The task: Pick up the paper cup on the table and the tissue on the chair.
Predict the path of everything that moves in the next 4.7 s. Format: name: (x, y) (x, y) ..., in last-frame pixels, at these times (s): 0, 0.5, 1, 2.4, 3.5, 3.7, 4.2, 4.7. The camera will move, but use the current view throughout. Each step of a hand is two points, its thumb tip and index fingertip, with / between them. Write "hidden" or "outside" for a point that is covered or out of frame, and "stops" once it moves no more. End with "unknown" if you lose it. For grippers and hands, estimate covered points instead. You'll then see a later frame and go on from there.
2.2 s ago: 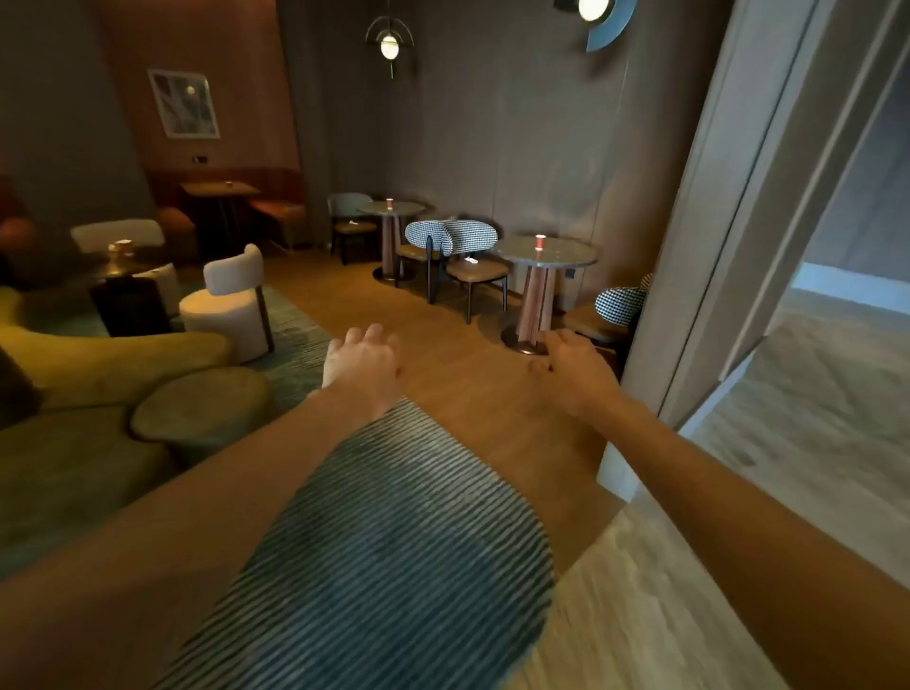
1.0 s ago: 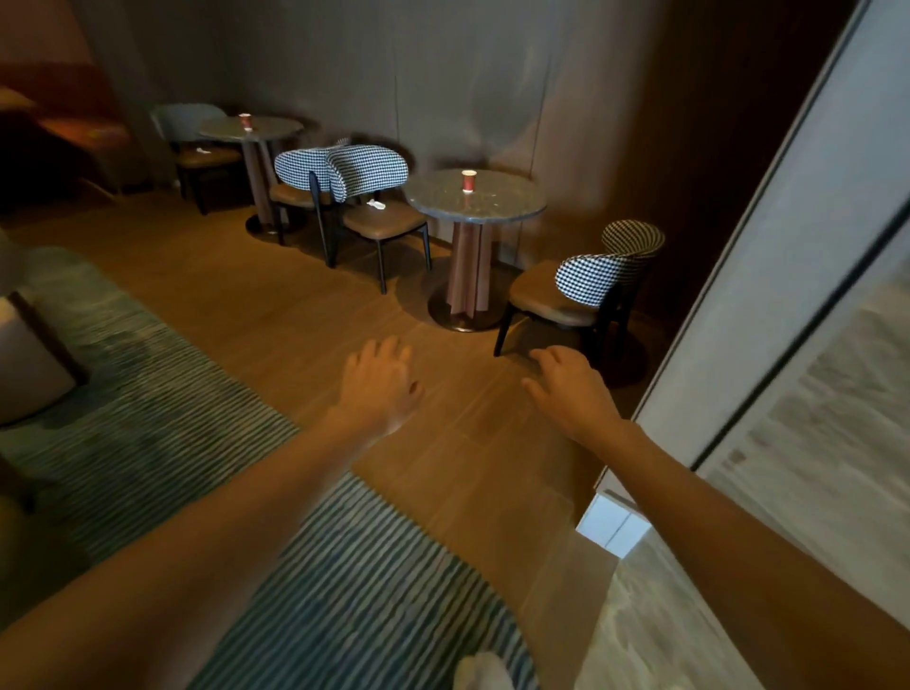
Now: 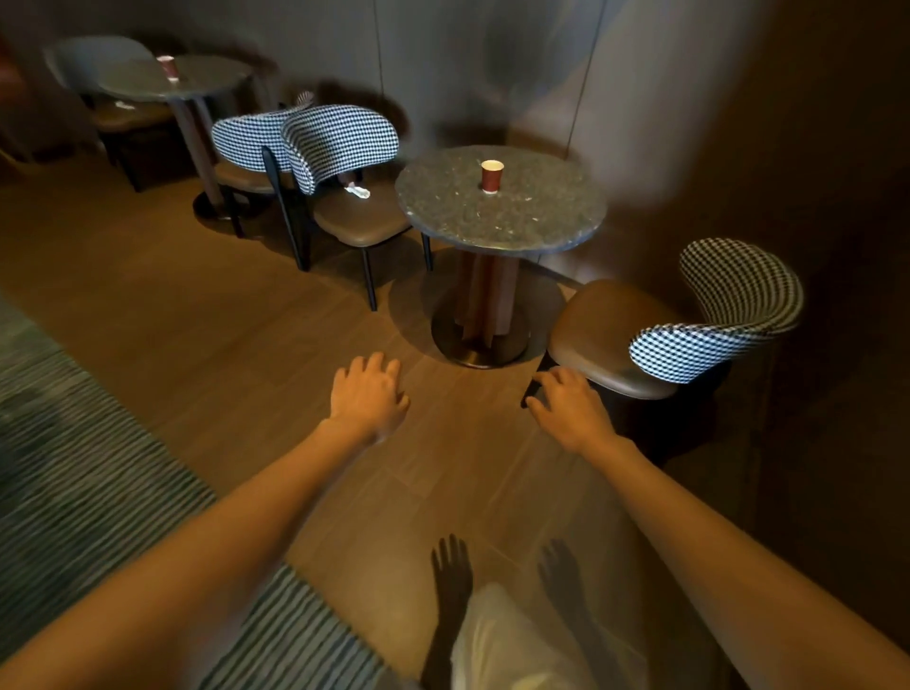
red paper cup: (492, 176) (492, 176) (492, 176) (456, 166) (375, 139) (378, 151) (379, 182) (375, 178)
left hand: (408, 390)/(395, 363) (428, 251)/(418, 238) (420, 182)/(415, 176) (411, 164)/(410, 163) (346, 144)/(345, 144) (356, 157)/(353, 154) (366, 192)/(363, 186) (357, 185)/(360, 183)
right hand: (529, 397)/(538, 375) (507, 258)/(514, 247) (479, 193)/(485, 190) (445, 171)/(461, 163) (365, 140)/(381, 138) (369, 152)/(383, 151) (369, 183)/(386, 182) (365, 178)/(382, 178)

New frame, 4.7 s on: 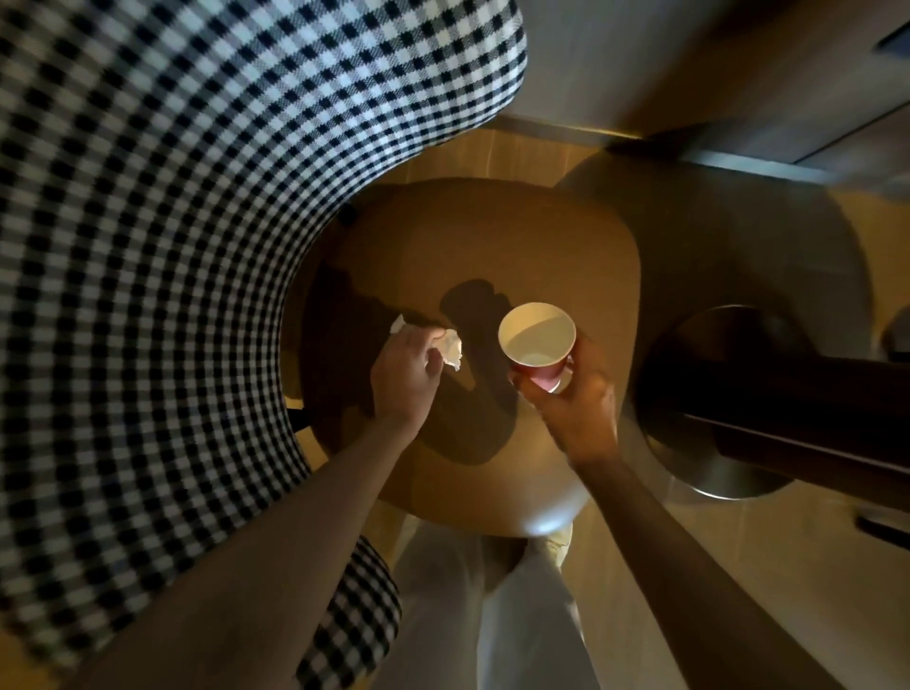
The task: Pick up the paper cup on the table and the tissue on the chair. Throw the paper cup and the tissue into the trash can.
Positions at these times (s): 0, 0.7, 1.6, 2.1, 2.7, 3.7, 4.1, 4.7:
crumpled white tissue: (437, 343) hidden hidden outside outside outside outside outside

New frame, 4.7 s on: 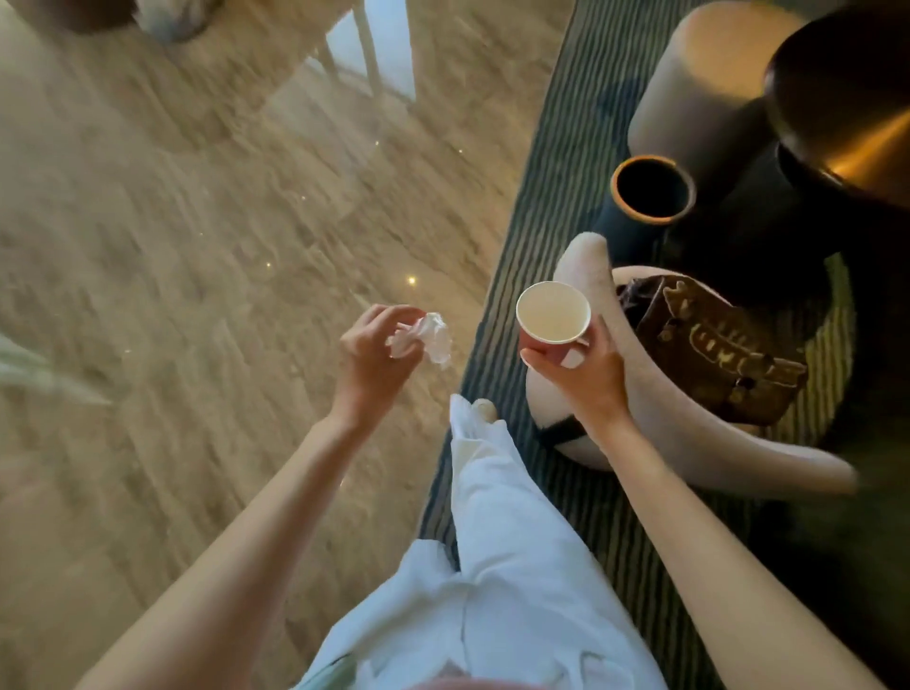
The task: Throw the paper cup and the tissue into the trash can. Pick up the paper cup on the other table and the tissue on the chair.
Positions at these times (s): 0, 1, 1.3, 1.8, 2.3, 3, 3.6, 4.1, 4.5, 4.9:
red paper cup: (552, 320) (640, 54) (679, 81) (667, 147) (670, 155) hidden hidden hidden hidden hidden
crumpled white tissue: (422, 337) (582, 17) (652, 49) (660, 141) hidden hidden hidden hidden hidden hidden
left hand: (413, 341)/(422, 316) (576, 16)/(590, 10) (648, 46)/(661, 44) (661, 135)/(672, 141) (663, 119)/(680, 123) outside/(695, 8) (482, 35)/(500, 59) (381, 233)/(398, 281) outside outside
right hand: (526, 352)/(566, 308) (617, 58)/(653, 57) (659, 76)/(691, 87) (656, 134)/(671, 155) (661, 141)/(676, 169) (643, 32)/(653, 50) (390, 43)/(387, 69) (264, 206)/(237, 252) (101, 649)/outside outside

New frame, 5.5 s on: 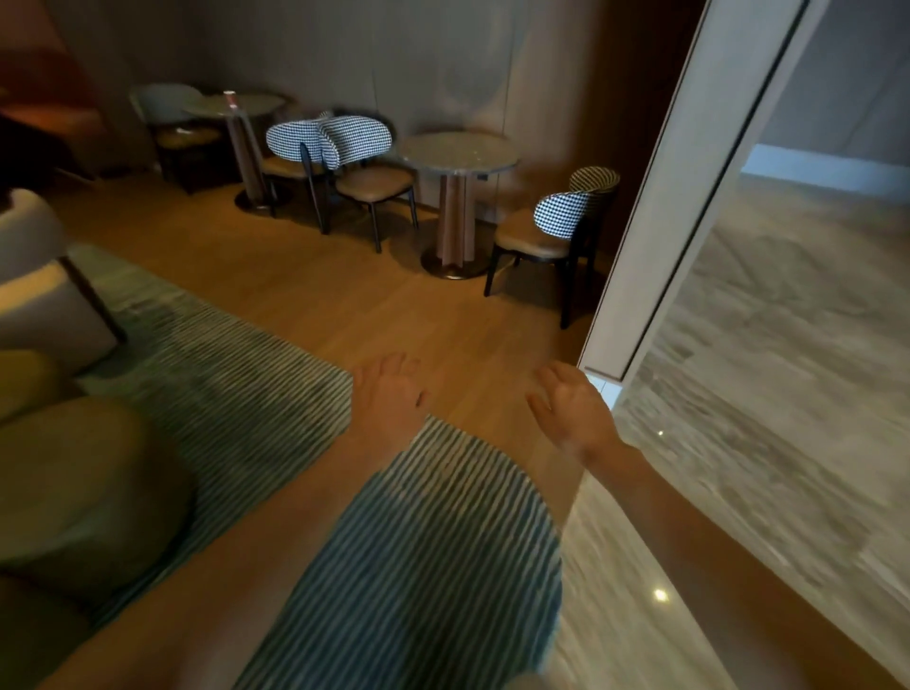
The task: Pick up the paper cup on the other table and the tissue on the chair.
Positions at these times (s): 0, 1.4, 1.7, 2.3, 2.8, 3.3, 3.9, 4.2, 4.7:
left hand: (425, 387)/(415, 360) (400, 172)/(390, 167) (400, 150)/(391, 147) (359, 136)/(352, 134) (328, 132)/(322, 132) (289, 123)/(282, 125) (239, 108)/(234, 109) (225, 104)/(220, 104) (207, 98)/(202, 98)
right hand: (533, 392)/(536, 368) (434, 174)/(435, 171) (431, 151)/(431, 148) (386, 136)/(386, 135) (354, 130)/(354, 132) (308, 119)/(307, 121) (263, 108)/(263, 109) (248, 102)/(249, 104) (229, 96)/(230, 97)

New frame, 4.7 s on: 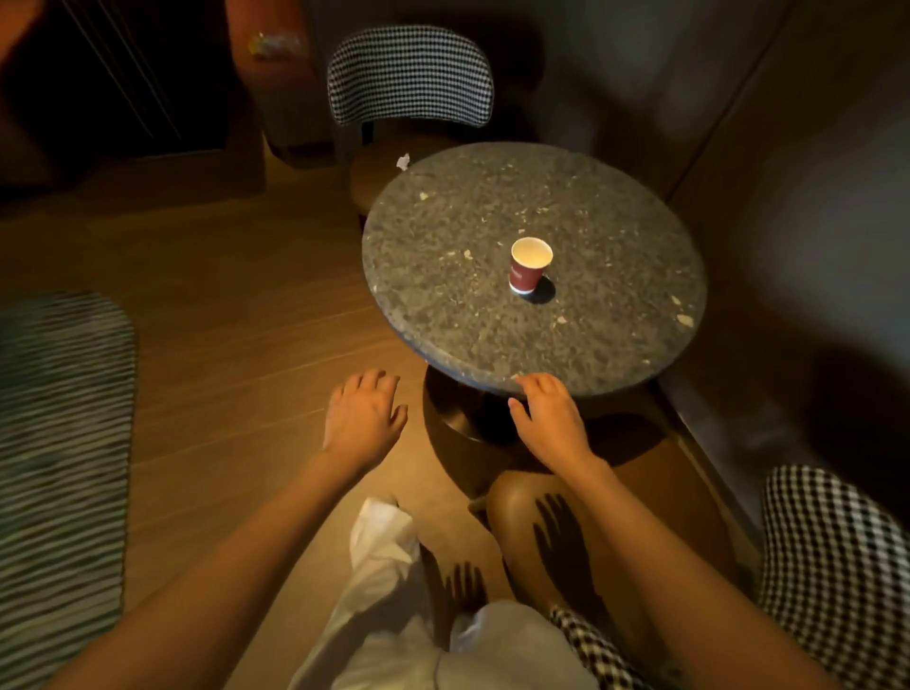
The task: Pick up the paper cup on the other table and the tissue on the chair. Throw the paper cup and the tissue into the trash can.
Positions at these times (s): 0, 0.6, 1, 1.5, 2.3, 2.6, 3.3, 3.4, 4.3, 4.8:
red paper cup: (529, 265) (529, 265) (533, 257) (581, 294) (721, 585) (677, 597) (706, 603) (687, 612) outside hidden
small crumpled white tissue: (638, 539) (638, 539) (638, 539) (638, 539) (638, 539) (638, 549) (661, 547) (653, 547) outside outside
left hand: (405, 405)/(394, 377) (425, 271)/(427, 252) (456, 251)/(458, 237) (526, 258)/(535, 250) (665, 503)/(680, 493) (633, 544)/(656, 535) (663, 550)/(684, 549) (649, 544)/(673, 544) outside unknown
right hand: (513, 399)/(519, 376) (513, 281)/(560, 274) (512, 263)/(546, 255) (549, 296)/(604, 298) (693, 556)/(738, 610) (661, 572)/(685, 612) (678, 567)/(718, 621) (651, 576)/(704, 630) outside unknown

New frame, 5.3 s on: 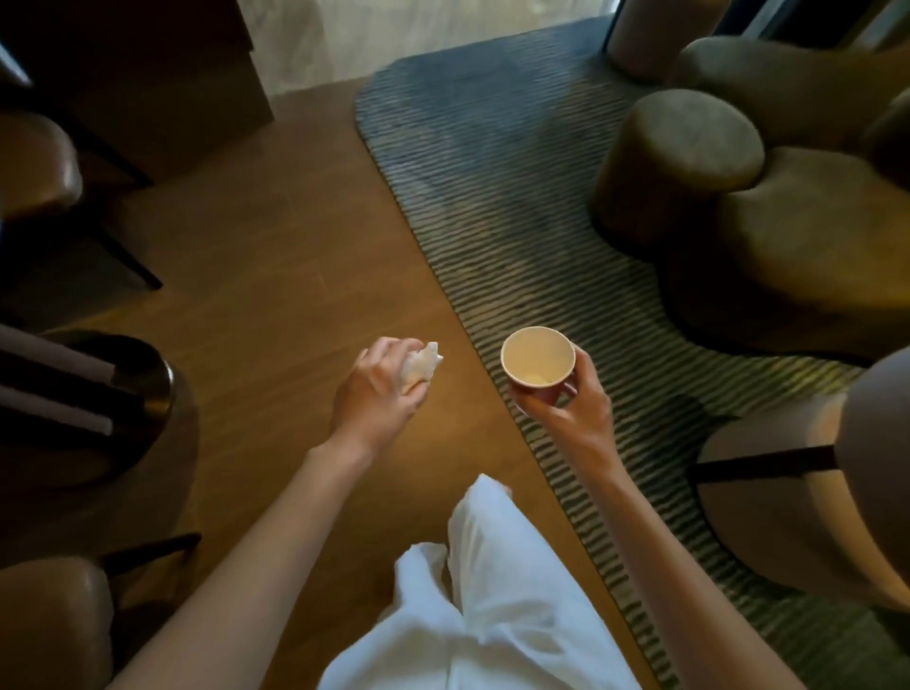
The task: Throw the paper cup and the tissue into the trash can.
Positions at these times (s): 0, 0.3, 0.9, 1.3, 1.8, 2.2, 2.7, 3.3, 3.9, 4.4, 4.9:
red paper cup: (539, 363) (506, 201) outside outside outside outside outside outside outside outside outside
small crumpled white tissue: (419, 366) (395, 213) (344, 15) outside outside outside outside outside outside outside hidden
left hand: (423, 383)/(421, 347) (401, 226)/(396, 200) (349, 16)/(344, 2) outside outside outside outside outside outside outside outside
right hand: (508, 392)/(550, 342) (483, 222)/(515, 187) outside outside outside outside outside outside outside outside outside

